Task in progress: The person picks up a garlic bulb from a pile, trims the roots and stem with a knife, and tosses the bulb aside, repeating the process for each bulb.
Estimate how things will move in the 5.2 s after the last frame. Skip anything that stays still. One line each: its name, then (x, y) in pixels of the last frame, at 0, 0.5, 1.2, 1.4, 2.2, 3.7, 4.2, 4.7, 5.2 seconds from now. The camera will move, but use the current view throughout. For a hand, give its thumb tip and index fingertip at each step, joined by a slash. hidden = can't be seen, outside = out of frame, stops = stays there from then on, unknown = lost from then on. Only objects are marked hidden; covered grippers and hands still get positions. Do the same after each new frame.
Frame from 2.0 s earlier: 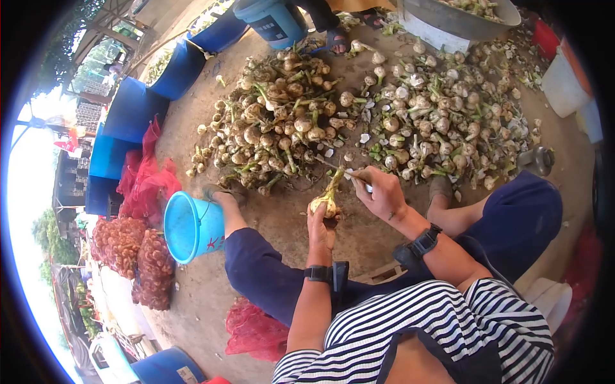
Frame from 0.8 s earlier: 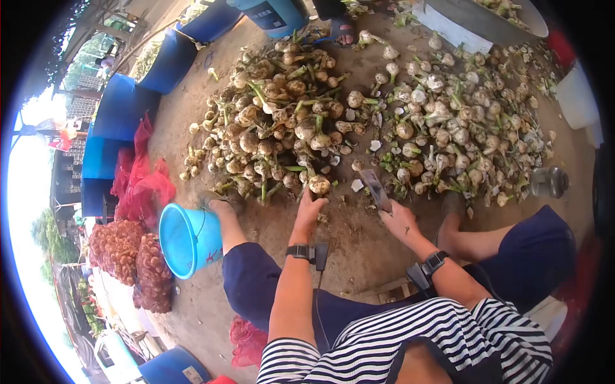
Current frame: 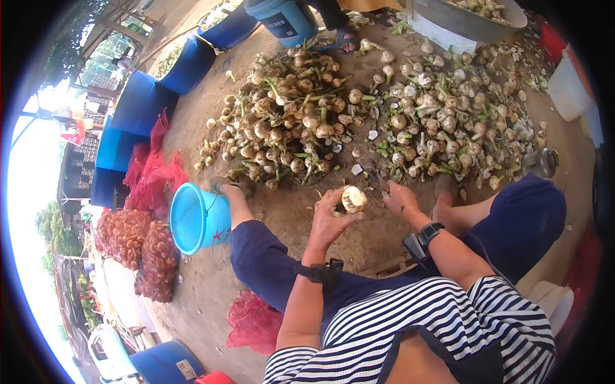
knife: (382, 184) (381, 182) (385, 173) (382, 171) (334, 202) (377, 180) (373, 169) (339, 198) (376, 178)
garlic bulb: (353, 200) (336, 181) hidden hidden hidden hidden hidden hidden hidden
garlic bulb: hidden hidden hidden hidden hidden hidden (339, 164) (338, 194) (340, 197)
left hand: (360, 212)/(349, 189) (343, 177)/(334, 169) (324, 170)/(323, 166) (343, 194)/(338, 183) (347, 202)/(347, 203) (332, 148)/(309, 142) (343, 171)/(336, 155) (349, 199)/(346, 193) (355, 216)/(338, 183)
right hand: (387, 193)/(391, 191) (385, 196)/(390, 193) (387, 188)/(394, 190) (384, 188)/(392, 192) (359, 207)/(357, 198) (382, 195)/(386, 194) (378, 186)/(384, 184) (362, 204)/(362, 196) (381, 192)/(384, 189)

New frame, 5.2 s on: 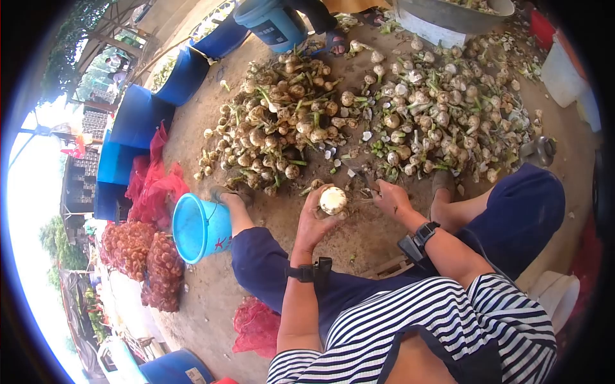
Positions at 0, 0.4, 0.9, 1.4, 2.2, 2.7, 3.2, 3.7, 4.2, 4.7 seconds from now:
knife: (370, 180) (366, 186) (373, 178) (362, 169) (377, 183) (372, 185) (375, 181) (372, 174) (337, 192) (378, 179)
garlic bulb: hidden hidden hidden (327, 178) (348, 205) (332, 187) hidden hidden hidden hidden
garlic bulb: hidden hidden hidden hidden hidden hidden (290, 167) (313, 179) (340, 189) (339, 197)
left hand: (348, 218)/(330, 187) (325, 193)/(324, 184) (318, 148)/(305, 131) (334, 179)/(328, 176) (348, 219)/(340, 194) (333, 183)/(330, 175) (306, 172)/(287, 164) (317, 183)/(307, 180) (350, 194)/(348, 191) (353, 212)/(333, 183)
right hand: (376, 193)/(379, 189) (376, 194)/(378, 189) (380, 195)/(385, 196) (370, 187)/(374, 185) (383, 193)/(388, 191) (376, 195)/(379, 191) (378, 196)/(383, 194) (373, 190)/(378, 190) (359, 197)/(360, 191) (380, 188)/(385, 184)

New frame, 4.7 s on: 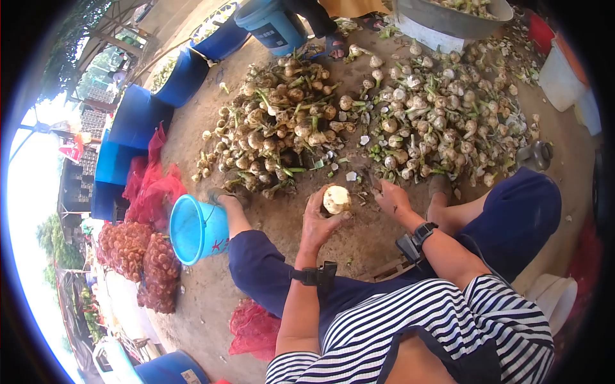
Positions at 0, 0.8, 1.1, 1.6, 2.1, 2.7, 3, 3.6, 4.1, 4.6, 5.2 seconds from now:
knife: (375, 182) (372, 195) (378, 185) (372, 180) (331, 192) (354, 185) (365, 181) (372, 193) (376, 185) (365, 173) (337, 195)
garlic bulb: hidden hidden (282, 185) (311, 176) (333, 192) (348, 210) (328, 196) (309, 161) hidden hidden hidden
garlic bulb: hidden hidden hidden hidden hidden hidden hidden hidden (283, 167) (326, 175) (335, 192)
left hand: (350, 215)/(331, 186) (336, 64)/(303, 49) (290, 179)/(279, 184) (313, 181)/(300, 171) (341, 194)/(338, 191) (345, 218)/(346, 198) (337, 213)/(321, 183) (309, 148)/(305, 144) (294, 156)/(278, 171) (327, 179)/(320, 170) (345, 194)/(345, 194)
right hand: (377, 192)/(382, 187) (372, 203)/(377, 203) (379, 199)/(383, 199) (373, 194)/(377, 196) (353, 199)/(353, 193) (379, 203)/(382, 200) (369, 193)/(373, 189) (380, 207)/(385, 205) (377, 199)/(381, 199) (369, 190)/(373, 187) (357, 201)/(358, 193)

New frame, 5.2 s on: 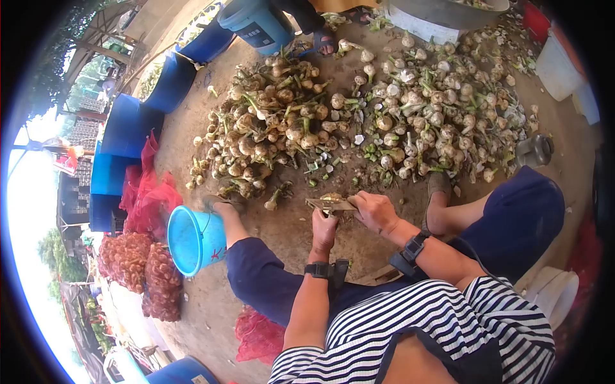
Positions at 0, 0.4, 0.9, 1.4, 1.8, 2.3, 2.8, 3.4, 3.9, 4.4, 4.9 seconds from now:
knife: (332, 204) (372, 187) (377, 197) (371, 186) (371, 185) (330, 196) (376, 185) (378, 194) (367, 184) (361, 171) (329, 210)
garlic bulb: (331, 202) (337, 206) (313, 200) hidden hidden hidden hidden hidden hidden hidden hidden
garlic bulb: (270, 204) (270, 204) (270, 204) (270, 204) (273, 196) (333, 199) (347, 215) (320, 194) hidden hidden hidden
garlic bulb: (295, 132) (295, 132) (295, 132) (295, 132) (295, 132) (295, 132) (295, 132) (295, 132) (295, 132) (325, 173) (326, 206)
left hand: (341, 204)/(341, 202) (345, 222)/(332, 191) (318, 197)/(309, 187) (284, 156)/(278, 169) (281, 193)/(269, 197) (343, 199)/(337, 194) (351, 227)/(343, 200) (328, 189)/(321, 176) (313, 139)/(319, 127) (332, 175)/(324, 169) (340, 212)/(329, 201)
right hand: (354, 209)/(354, 201) (376, 197)/(382, 194) (379, 210)/(383, 207) (374, 202)/(378, 201) (372, 200)/(377, 200) (353, 202)/(354, 196) (382, 201)/(386, 198) (378, 204)/(382, 201) (372, 201)/(380, 200) (367, 190)/(373, 186) (351, 214)/(350, 206)

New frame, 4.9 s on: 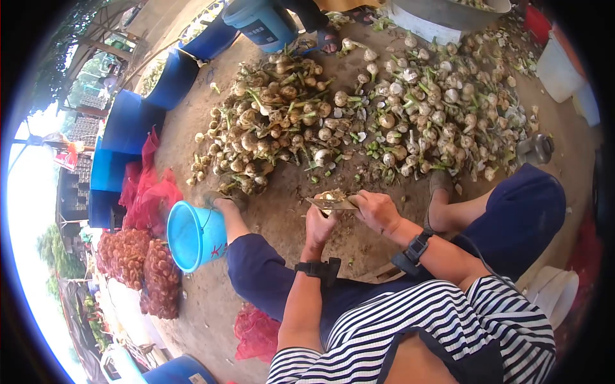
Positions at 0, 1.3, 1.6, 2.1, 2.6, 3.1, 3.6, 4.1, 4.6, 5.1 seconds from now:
knife: (332, 204) (372, 178) (378, 175) (361, 161) (351, 189) (361, 178) (379, 190) (376, 182) (358, 167) (342, 192)
garlic bulb: (330, 200) outside hidden hidden hidden hidden hidden hidden hidden hidden
garlic bulb: (323, 156) hidden hidden (338, 164) (337, 197) (322, 197) (311, 145) hidden hidden hidden
garlic bulb: hidden hidden hidden hidden hidden hidden hidden (298, 143) (333, 171) (343, 194)
left hand: (344, 206)/(333, 196) (337, 44)/(320, 26) (329, 163)/(326, 142) (341, 164)/(340, 159) (351, 201)/(344, 189) (327, 207)/(314, 189) (314, 139)/(305, 130) (308, 149)/(291, 142) (339, 175)/(336, 168) (350, 195)/(350, 198)
right hand: (354, 208)/(354, 200) (378, 197)/(382, 198) (381, 191)/(385, 194) (369, 177)/(374, 173) (370, 195)/(371, 190) (362, 185)/(366, 180) (383, 201)/(388, 199) (380, 195)/(385, 196) (367, 184)/(372, 181) (362, 200)/(362, 191)

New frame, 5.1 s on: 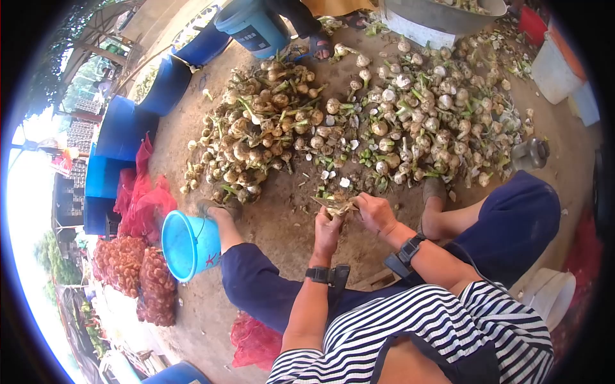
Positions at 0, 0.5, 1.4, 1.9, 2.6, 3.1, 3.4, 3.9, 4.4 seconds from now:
knife: (334, 204) (354, 177) (369, 186) (366, 180) (334, 210) (344, 179) (367, 188) (371, 183) (365, 170)
garlic bulb: (335, 206) (320, 201) hidden hidden hidden hidden hidden hidden hidden
garlic bulb: hidden hidden hidden (324, 174) (331, 209) (315, 205) (330, 197) hidden hidden
garlic bulb: hidden hidden (318, 146) (318, 146) (318, 146) (318, 146) (318, 146) (318, 146) (336, 174)
left hand: (342, 207)/(342, 209) (331, 211)/(318, 191) (313, 148)/(295, 149) (325, 181)/(318, 168) (341, 217)/(338, 209) (324, 209)/(315, 197) (329, 193)/(327, 187) (330, 149)/(312, 138) (341, 173)/(335, 167)
right hand: (355, 211)/(354, 202) (367, 196)/(370, 190) (372, 203)/(377, 203) (369, 197)/(374, 196) (353, 213)/(355, 208) (359, 193)/(363, 189) (374, 201)/(378, 197) (373, 196)/(379, 199) (368, 188)/(373, 187)

